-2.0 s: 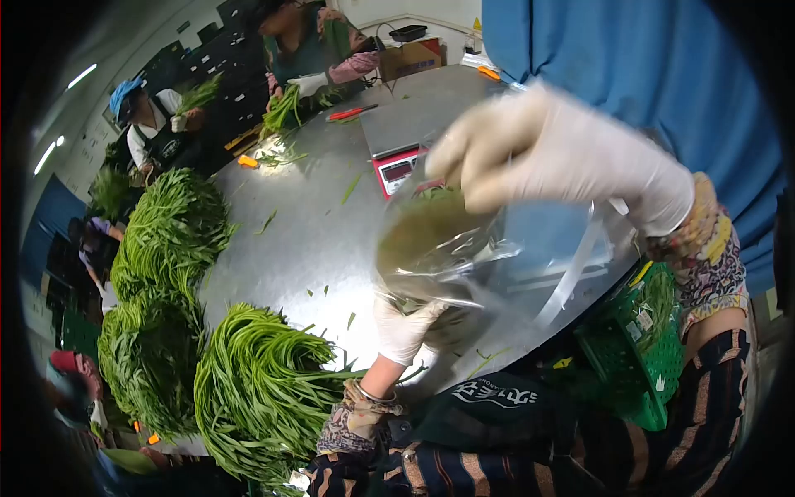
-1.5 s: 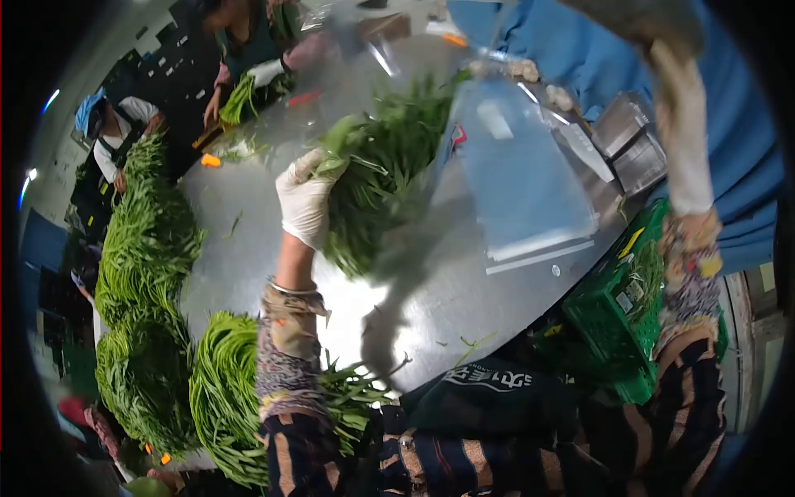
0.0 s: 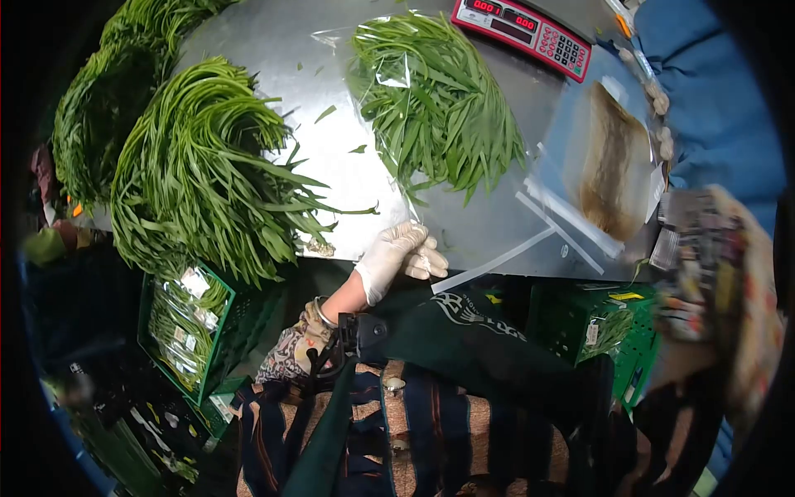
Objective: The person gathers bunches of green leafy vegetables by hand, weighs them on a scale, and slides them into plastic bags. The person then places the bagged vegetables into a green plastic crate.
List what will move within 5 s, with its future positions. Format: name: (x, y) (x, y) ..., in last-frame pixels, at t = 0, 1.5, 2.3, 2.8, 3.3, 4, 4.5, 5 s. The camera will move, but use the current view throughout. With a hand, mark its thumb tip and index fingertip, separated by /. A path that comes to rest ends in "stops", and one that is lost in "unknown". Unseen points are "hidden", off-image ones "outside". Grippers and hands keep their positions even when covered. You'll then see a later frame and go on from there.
clear bag of leafy greens: (429, 109) (446, 121) (437, 98) (716, 274) (628, 376) (611, 351) (648, 337) hidden
left hand: (425, 230)/(433, 246) (330, 238)/(342, 212) (380, 163)/(395, 129) (582, 215)/(585, 191) (595, 348)/(592, 338) (611, 351)/(611, 337) (226, 106)/(217, 87) (163, 135)/(159, 127)
right hand: (625, 222)/(637, 190) (536, 267)/(534, 243) (491, 162)/(483, 166) (748, 282)/(752, 264) (629, 415)/(633, 409) (594, 346)/(605, 341) (593, 201)/(599, 188) (475, 102)/(480, 96)

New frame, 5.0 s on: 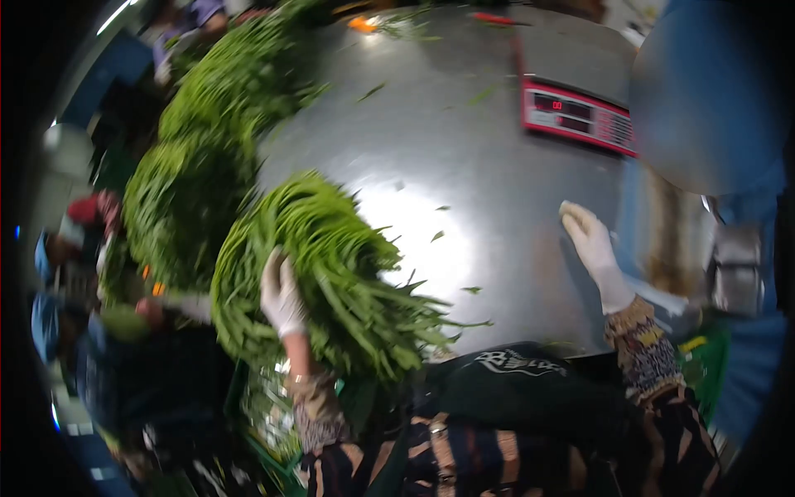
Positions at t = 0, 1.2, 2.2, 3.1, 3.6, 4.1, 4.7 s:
large bunch of leafy greens: (385, 311) (362, 281) (381, 280) (656, 89) (579, 57) (576, 69) (576, 69)
left hand: (285, 263)/(276, 252) (329, 265)/(297, 250) (356, 271)/(321, 234) (654, 98)/(600, 56) (604, 75)/(590, 91) (521, 110)/(520, 113) (490, 133)/(490, 132)
right hand: (563, 221)/(564, 210) (325, 256)/(324, 261) (346, 257)/(344, 253) (642, 53)/(623, 46) (567, 56)/(568, 64) (645, 43)/(628, 39) (642, 78)/(639, 79)

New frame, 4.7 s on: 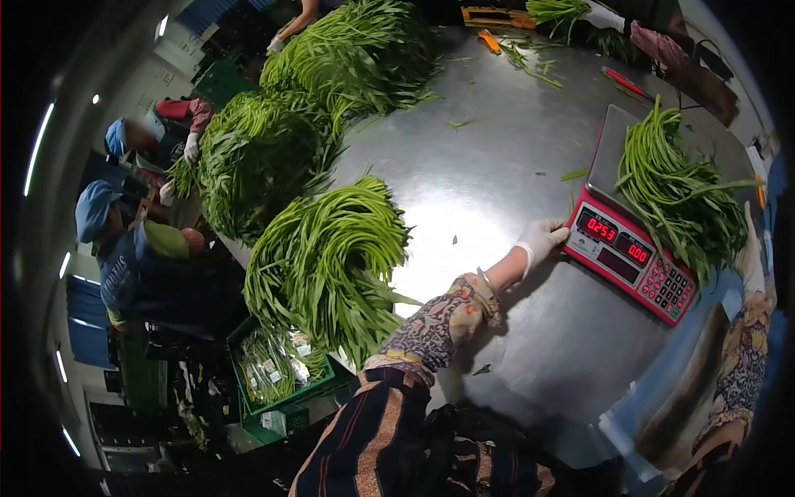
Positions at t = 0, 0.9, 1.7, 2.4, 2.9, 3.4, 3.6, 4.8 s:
small bunch of leafy greens: hidden (355, 212) (323, 200) (296, 222) (273, 259) (587, 406) (550, 409) (664, 172)
left hand: (569, 228)/(572, 224) (349, 207)/(349, 182) (323, 192)/(323, 178) (280, 221)/(271, 188) (326, 236)/(356, 240) (362, 256)/(369, 252) (427, 299)/(462, 267) (579, 138)/(582, 140)
right hand: (751, 227)/(748, 223) (629, 231)/(617, 224) (329, 233)/(334, 212) (312, 206)/(304, 202) (260, 283)/(264, 283) (732, 392)/(699, 403) (541, 394)/(537, 394) (672, 175)/(674, 137)

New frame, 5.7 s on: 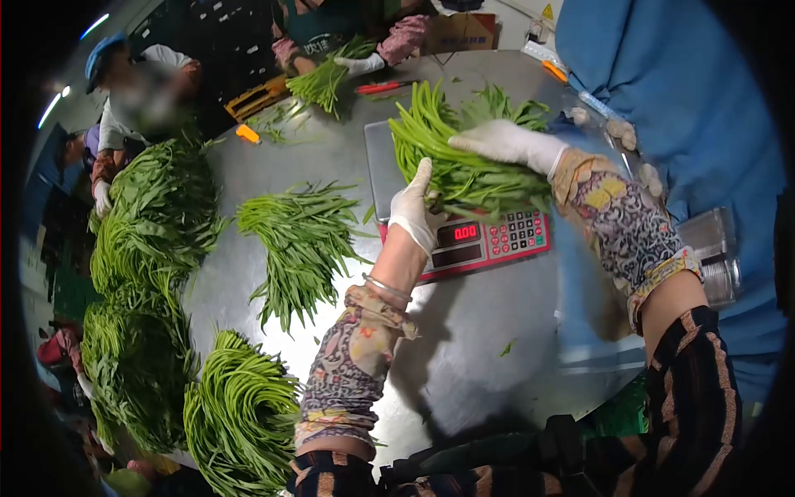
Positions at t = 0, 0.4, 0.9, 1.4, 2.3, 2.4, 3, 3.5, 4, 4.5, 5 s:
brown-stained plastic sheet: (609, 298) (609, 298) (609, 298) (625, 263) (598, 324) (558, 350) (469, 398) (617, 412) (641, 424) (641, 410) (613, 422)
large bunch of leafy greens: (470, 164) (505, 261) (655, 246) (616, 257) (609, 317) (581, 352) (515, 405) (619, 398) (651, 429) (648, 401) (621, 408)
small bunch of leafy greens: (447, 159) (505, 251) (660, 240) (621, 250) (620, 321) (589, 360) (496, 410) (631, 408) (658, 432) (655, 408) (626, 411)
clear plastic bag with white label: hidden hidden hidden hidden hidden hidden (610, 271) (610, 271) (616, 269) (619, 295) (606, 319)
left hand: (428, 160)/(434, 168) (480, 225)/(496, 216) (645, 219)/(632, 211) (596, 236)/(566, 229) (601, 340)/(577, 325) (565, 383)/(547, 372) (481, 414)/(487, 409) (571, 411)/(566, 397) (600, 343)/(598, 336) (614, 339)/(609, 335) (660, 349)/(656, 343)
right hand: (452, 145)/(460, 143) (505, 236)/(494, 218) (663, 219)/(659, 220) (653, 220)/(652, 231) (645, 280)/(642, 241) (614, 322)/(606, 280) (498, 473)/(514, 406) (614, 454)/(653, 395) (640, 478)/(666, 438) (634, 450)/(660, 413) (622, 437)/(619, 417)

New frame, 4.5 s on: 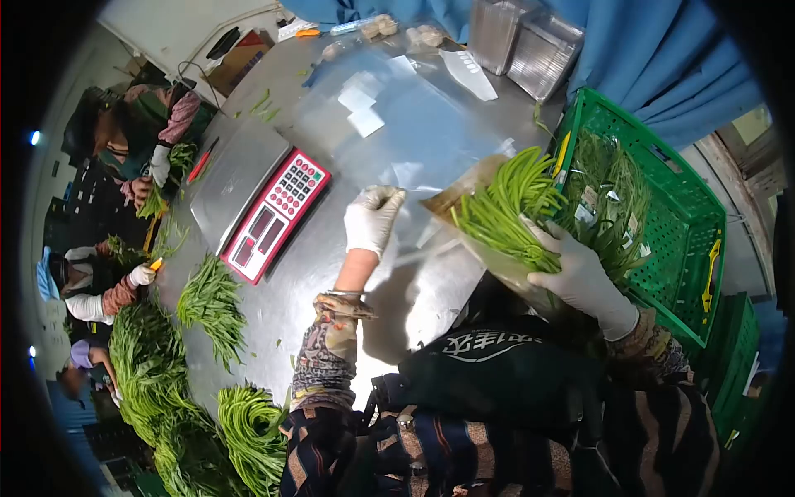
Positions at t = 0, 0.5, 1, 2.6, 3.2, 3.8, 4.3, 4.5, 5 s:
brown-stained plastic sheet: (491, 236) (470, 267) (456, 240) (381, 295) (375, 331) (373, 349) (374, 352) (345, 355) (350, 365)
large bunch of leafy greens: (528, 217) (504, 249) (503, 217) (384, 255) (363, 301) (366, 312) (364, 328) (328, 335) (323, 345)
small bunch of leafy greens: (512, 221) (474, 249) (470, 217) (359, 264) (339, 309) (334, 324) (354, 340) (320, 343) (313, 357)
clear plastic bag with white label: (404, 155) (384, 187) (375, 197) (337, 265) (311, 317) (307, 335) (328, 332) (299, 323) (318, 355)
left hand: (404, 196)/(399, 197) (435, 167)/(428, 166) (411, 163)/(406, 159) (399, 298)/(404, 277) (337, 330)/(301, 330) (356, 355)/(340, 347) (339, 367)/(337, 352) (346, 366)/(354, 340) (398, 357)/(410, 335)
right hand: (535, 281)/(523, 222) (504, 276)/(469, 261) (527, 249)/(481, 231) (423, 292)/(403, 271) (400, 317)/(371, 318) (390, 351)/(342, 328) (372, 327)/(318, 292) (360, 341)/(298, 303) (339, 349)/(295, 334)

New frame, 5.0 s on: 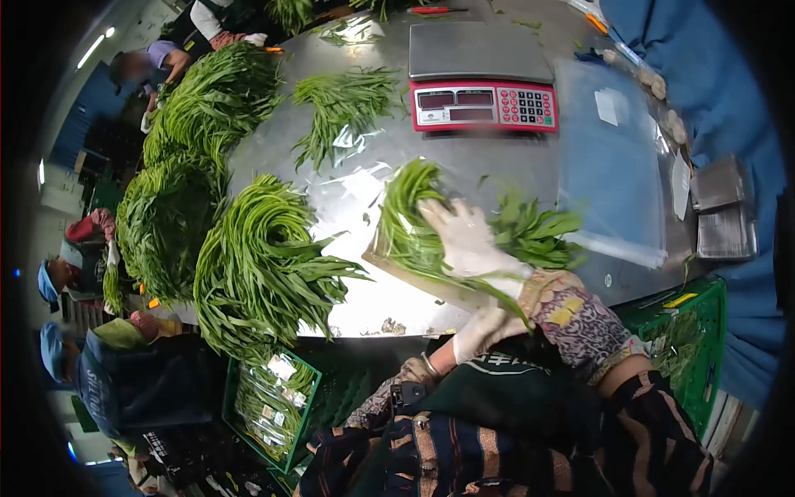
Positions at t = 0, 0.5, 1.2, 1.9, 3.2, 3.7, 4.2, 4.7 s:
brown-stained plastic sheet: (435, 271) (418, 267) (435, 283) (442, 277) (554, 231) (387, 97) (584, 145) (622, 164)
large bunch of leafy greens: (441, 234) (428, 225) (432, 238) (446, 235) (527, 169) (413, 199) (408, 121) (418, 211)
small bunch of leafy greens: (420, 234) (402, 224) (408, 238) (424, 235) (510, 180) (411, 207) (398, 130) (408, 214)
clear plastic bag with white label: (422, 236) (409, 227) (426, 238) (443, 235) (511, 250) (389, 191) (400, 65) (428, 227)
left hand: (496, 308)/(513, 300) (476, 237)/(479, 225) (403, 265)/(402, 246) (501, 280)/(504, 256) (410, 273)/(413, 241) (392, 239)/(392, 211) (304, 51)/(345, 38) (433, 328)/(436, 300)
right hand: (448, 251)/(430, 202) (435, 251)/(429, 220) (441, 251)/(421, 196) (450, 264)/(441, 217) (644, 218)/(621, 164) (699, 163)/(598, 102) unknown

